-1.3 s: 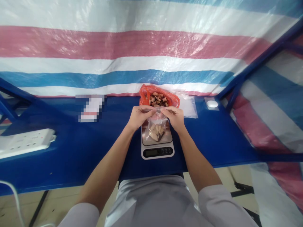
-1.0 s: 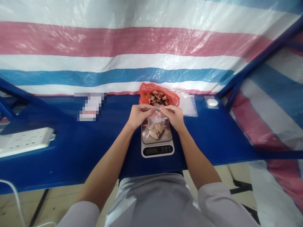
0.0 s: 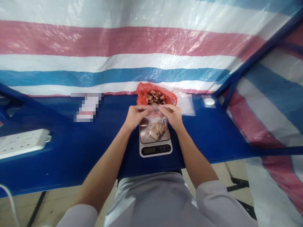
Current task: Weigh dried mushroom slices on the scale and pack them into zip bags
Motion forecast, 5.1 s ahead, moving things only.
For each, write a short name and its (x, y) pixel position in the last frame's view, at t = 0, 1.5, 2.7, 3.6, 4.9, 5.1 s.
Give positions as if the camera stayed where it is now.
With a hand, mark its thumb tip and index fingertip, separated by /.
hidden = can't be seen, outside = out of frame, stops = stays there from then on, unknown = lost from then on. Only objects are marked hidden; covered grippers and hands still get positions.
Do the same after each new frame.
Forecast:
clear zip bag filled with mushroom slices: (156, 126) (156, 127) (119, 108) (118, 106) (118, 104) (118, 104)
left hand: (154, 110)/(152, 109) (152, 108)/(152, 110) (112, 105)/(110, 99) (120, 116)/(121, 107) (132, 112)/(133, 105) (134, 114)/(134, 106)
right hand: (158, 108)/(159, 109) (159, 107)/(158, 107) (122, 93)/(120, 97) (121, 107)/(121, 105) (175, 108)/(170, 106) (182, 113)/(179, 110)

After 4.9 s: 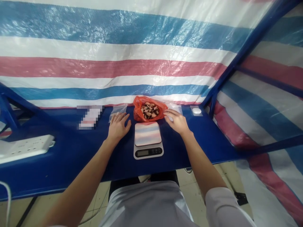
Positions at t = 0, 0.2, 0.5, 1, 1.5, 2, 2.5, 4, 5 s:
left hand: (129, 120)/(130, 115) (131, 121)/(131, 115) (132, 124)/(132, 118) (132, 125)/(133, 119) (133, 124)/(132, 119) (131, 123)/(131, 117) (133, 113)/(134, 109) (128, 122)/(130, 118) (171, 122)/(175, 115)
right hand: (165, 116)/(162, 114) (173, 121)/(170, 118) (171, 123)/(170, 118) (171, 123)/(169, 119) (171, 122)/(168, 119) (174, 118)/(172, 117) (178, 107)/(177, 107) (171, 120)/(170, 118) (179, 112)/(177, 114)

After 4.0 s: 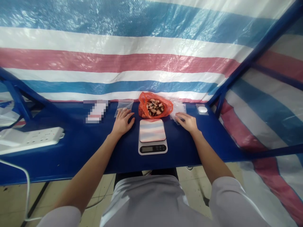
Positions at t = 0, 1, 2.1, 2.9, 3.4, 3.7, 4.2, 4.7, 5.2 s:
clear zip bag: (178, 113) (181, 115) (190, 108) (191, 107) (193, 106) stops
stack of empty clear zip bags: (178, 108) (178, 108) (183, 107) (183, 113) (182, 113) (182, 114) (184, 110) stops
left hand: (134, 118)/(135, 114) (176, 119)/(181, 113) (183, 117)/(180, 119) (182, 117)/(184, 111) (181, 113)/(184, 111) (182, 112)/(185, 113) (185, 104)/(183, 107) (185, 102)/(184, 103) (187, 113)/(184, 111)
right hand: (177, 117)/(175, 115) (185, 110)/(182, 112) (196, 104)/(192, 106) (198, 105)/(194, 107) (200, 104)/(195, 106) stops

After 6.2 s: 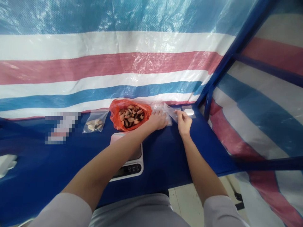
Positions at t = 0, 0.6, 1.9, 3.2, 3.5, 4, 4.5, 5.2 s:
clear zip bag: (171, 113) (161, 117) (158, 121) (99, 139) (93, 145) (106, 140) (108, 140) (112, 139)
left hand: (168, 121)/(165, 114) (152, 120)/(153, 115) (106, 132)/(110, 125) (96, 132)/(100, 120) (98, 134)/(105, 124) (108, 128)/(111, 130) (111, 125)/(110, 133) (110, 130)/(108, 137)
right hand: (179, 110)/(175, 112) (170, 115)/(167, 114) (162, 117)/(162, 115) (121, 118)/(121, 117) (106, 132)/(108, 128) (117, 129)/(115, 128) (113, 131)/(114, 129) (116, 129)/(118, 132)

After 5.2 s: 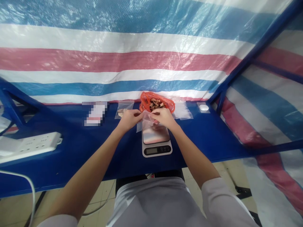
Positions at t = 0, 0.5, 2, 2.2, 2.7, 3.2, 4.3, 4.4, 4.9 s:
clear zip bag: (145, 122) (146, 121) (149, 119) (149, 119) (148, 120) (147, 119) (145, 115) (145, 114) (142, 113)
left hand: (146, 113)/(141, 120) (150, 121)/(147, 106) (152, 123)/(150, 107) (153, 123)/(150, 107) (152, 123)/(148, 107) (152, 123)/(146, 105) (152, 117)/(147, 106) (151, 115)/(146, 104) (149, 114)/(142, 103)
right hand: (149, 114)/(149, 117) (150, 114)/(150, 116) (151, 112)/(150, 112) (150, 114)/(149, 114) (153, 115)/(152, 116) (146, 117)/(148, 120) (150, 110)/(148, 108) (154, 107)/(152, 106) (154, 107)/(151, 105)

